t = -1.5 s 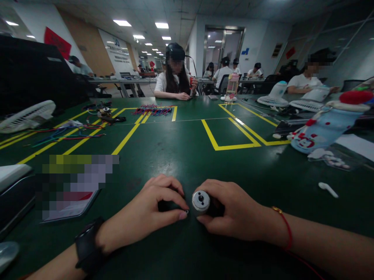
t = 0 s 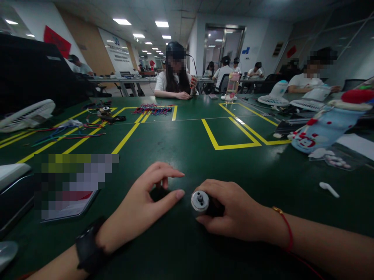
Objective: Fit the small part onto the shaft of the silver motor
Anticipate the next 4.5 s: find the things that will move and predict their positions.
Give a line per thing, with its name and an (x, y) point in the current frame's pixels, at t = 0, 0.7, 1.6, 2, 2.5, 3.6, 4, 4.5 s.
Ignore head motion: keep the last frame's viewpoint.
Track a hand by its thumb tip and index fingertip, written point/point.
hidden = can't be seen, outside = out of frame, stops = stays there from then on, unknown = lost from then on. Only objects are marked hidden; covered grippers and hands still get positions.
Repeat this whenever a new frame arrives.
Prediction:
small metal gear: (200, 198) (184, 199) (184, 212) (185, 211) (197, 198) (202, 198) (197, 194) (187, 211)
left hand: (180, 188)/(183, 176) (181, 198)/(188, 199) (162, 169)/(165, 165) (184, 215)/(188, 208) (197, 203)/(204, 202) (182, 190)/(181, 184) (190, 195)/(198, 196) (186, 213)/(189, 216)

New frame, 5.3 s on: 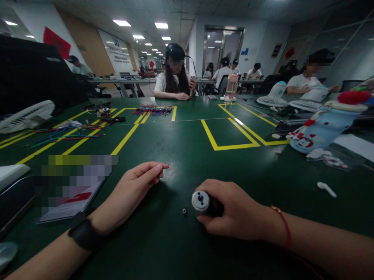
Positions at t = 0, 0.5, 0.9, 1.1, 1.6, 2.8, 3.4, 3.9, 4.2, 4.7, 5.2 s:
small metal gear: (184, 211) (184, 211) (196, 193) (197, 198) (200, 198) (186, 196) (183, 210) (183, 210) (183, 210) (197, 198) (199, 197)
left hand: (164, 166)/(168, 166) (184, 216)/(187, 208) (191, 195)/(197, 193) (195, 200)/(204, 199) (162, 167)/(165, 167) (182, 196)/(189, 195) (180, 195)/(184, 196) (165, 172)/(166, 179) (177, 217)/(184, 204) (192, 199)/(202, 199) (187, 195)/(195, 187)

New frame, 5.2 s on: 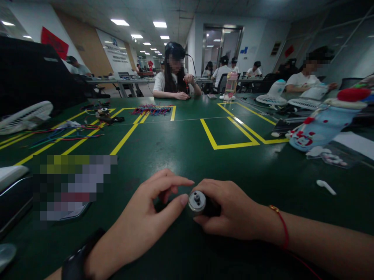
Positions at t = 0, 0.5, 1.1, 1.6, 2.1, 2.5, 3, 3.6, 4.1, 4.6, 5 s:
small metal gear: (197, 198) (197, 198) (197, 198) (185, 203) (184, 211) (184, 213) (184, 213) (186, 197) (196, 199) stops
left hand: (186, 195)/(194, 187) (166, 170)/(168, 172) (190, 198)/(196, 191) (185, 205)/(191, 207) (184, 212)/(191, 207) (169, 174)/(171, 176) (172, 180)/(176, 183) (183, 199)/(189, 200) (194, 201)/(205, 194) (165, 170)/(170, 171) (173, 179)/(178, 178)

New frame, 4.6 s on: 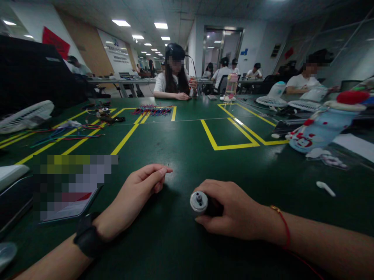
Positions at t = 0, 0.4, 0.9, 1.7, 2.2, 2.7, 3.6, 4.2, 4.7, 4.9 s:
small metal gear: (199, 198) (199, 198) (193, 191) (185, 211) (185, 211) (193, 193) (198, 198) (198, 198) (198, 196) (192, 188)
left hand: (166, 170)/(171, 171) (175, 179)/(179, 178) (186, 191)/(194, 189) (167, 172)/(172, 171) (173, 185)/(176, 183) (189, 194)/(196, 192) (159, 163)/(163, 164) (191, 207)/(192, 189) (197, 197)/(202, 192) (189, 189)/(194, 185)

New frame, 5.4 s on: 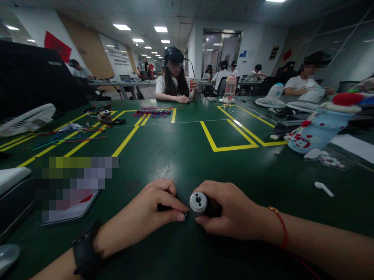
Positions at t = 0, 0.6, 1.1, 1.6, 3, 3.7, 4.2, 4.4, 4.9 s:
small metal gear: (185, 213) (184, 213) (184, 213) (196, 198) (198, 196) (185, 214) (185, 214) (185, 214) (197, 196)
left hand: (187, 217)/(191, 217) (149, 163)/(154, 160) (182, 217)/(187, 205) (193, 199)/(199, 200) (192, 194)/(200, 197) (182, 197)/(187, 195) (173, 183)/(174, 181) (183, 224)/(187, 213) (195, 198)/(202, 197)

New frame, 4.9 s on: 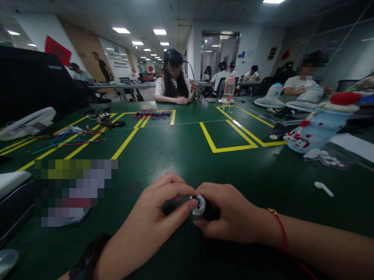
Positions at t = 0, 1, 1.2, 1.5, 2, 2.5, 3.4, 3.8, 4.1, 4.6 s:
small metal gear: (196, 198) (198, 202) (198, 202) (197, 201) (184, 211) (183, 216) (188, 212) (191, 214) (199, 199) (197, 201)
left hand: (193, 200)/(200, 199) (161, 169)/(164, 169) (164, 172)/(166, 173) (191, 199)/(198, 191) (181, 212)/(185, 214) (168, 179)/(172, 179) (187, 211)/(187, 218) (189, 214)/(190, 215) (195, 199)/(199, 200) (180, 185)/(184, 188)

